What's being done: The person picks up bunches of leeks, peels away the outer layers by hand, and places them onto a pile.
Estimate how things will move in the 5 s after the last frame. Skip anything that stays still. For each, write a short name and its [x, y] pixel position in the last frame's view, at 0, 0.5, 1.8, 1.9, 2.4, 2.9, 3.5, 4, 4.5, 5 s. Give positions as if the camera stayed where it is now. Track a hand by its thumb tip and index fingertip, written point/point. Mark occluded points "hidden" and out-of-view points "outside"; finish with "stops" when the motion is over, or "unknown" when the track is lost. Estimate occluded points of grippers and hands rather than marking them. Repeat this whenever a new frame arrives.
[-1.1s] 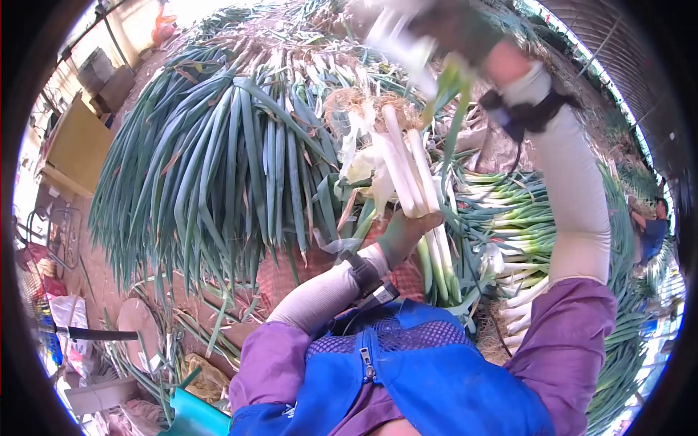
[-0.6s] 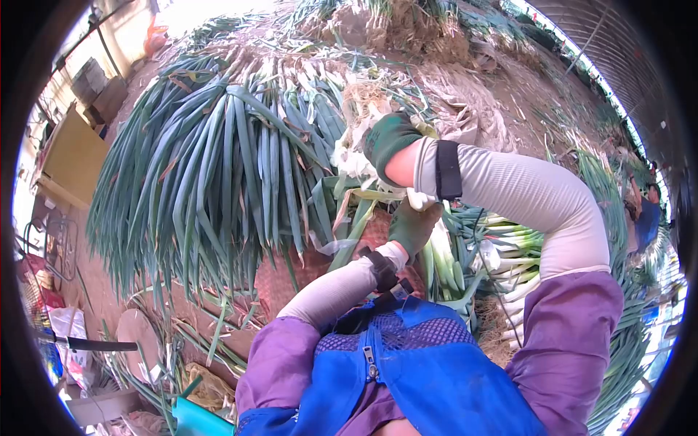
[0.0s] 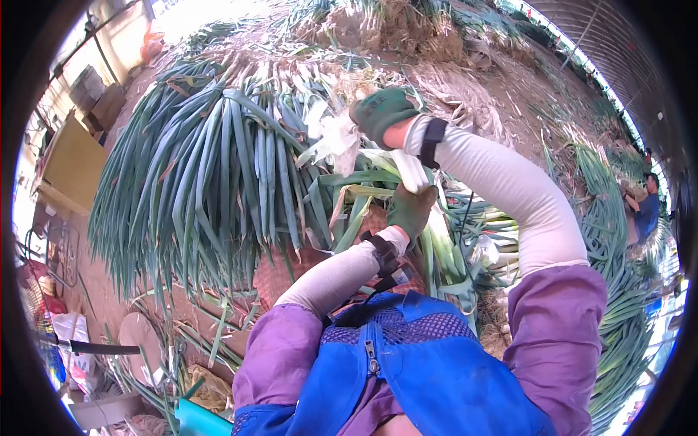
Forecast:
bunch of leeks: [419, 191] [414, 219] [408, 202] [406, 202] [402, 215] [347, 199] [298, 203] [303, 205] [310, 215] [335, 184]
handful of peeled outer leek layers: [336, 144] [402, 49] [347, 138] [346, 133] [427, 36] [439, 190] [379, 62] [352, 144] stops
left hand: [433, 185]/[425, 181] [425, 221]/[430, 215] [423, 207]/[422, 197] [424, 206]/[423, 198] [426, 232]/[422, 226] [346, 203]/[351, 179] [269, 194]/[279, 162] [278, 201]/[296, 172] [279, 192]/[289, 175] [317, 170]/[330, 154]
right hand: [372, 119]/[373, 118] [416, 23]/[419, 20] [371, 121]/[367, 111] [366, 114]/[363, 106] [436, 16]/[432, 7] [444, 192]/[429, 180] [327, 48]/[334, 29] [274, 85]/[280, 90] [406, 165]/[407, 162] [361, 173]/[360, 168]

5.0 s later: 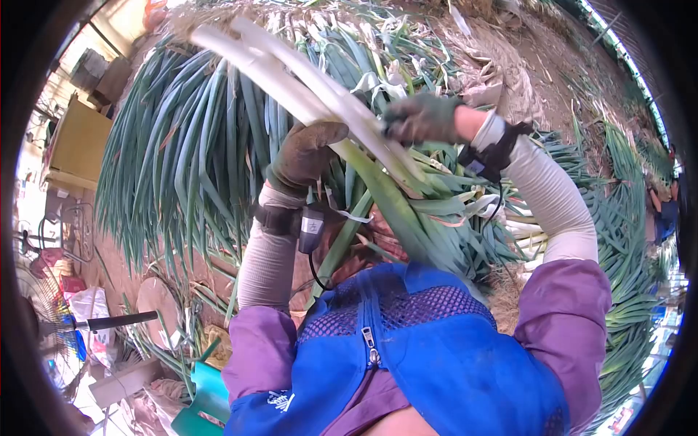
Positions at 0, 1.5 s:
bunch of leeks: [354, 142] [338, 174]
left hand: [332, 127]/[348, 107] [234, 122]/[247, 110]
right hand: [385, 129]/[383, 124] [546, 221]/[546, 221]

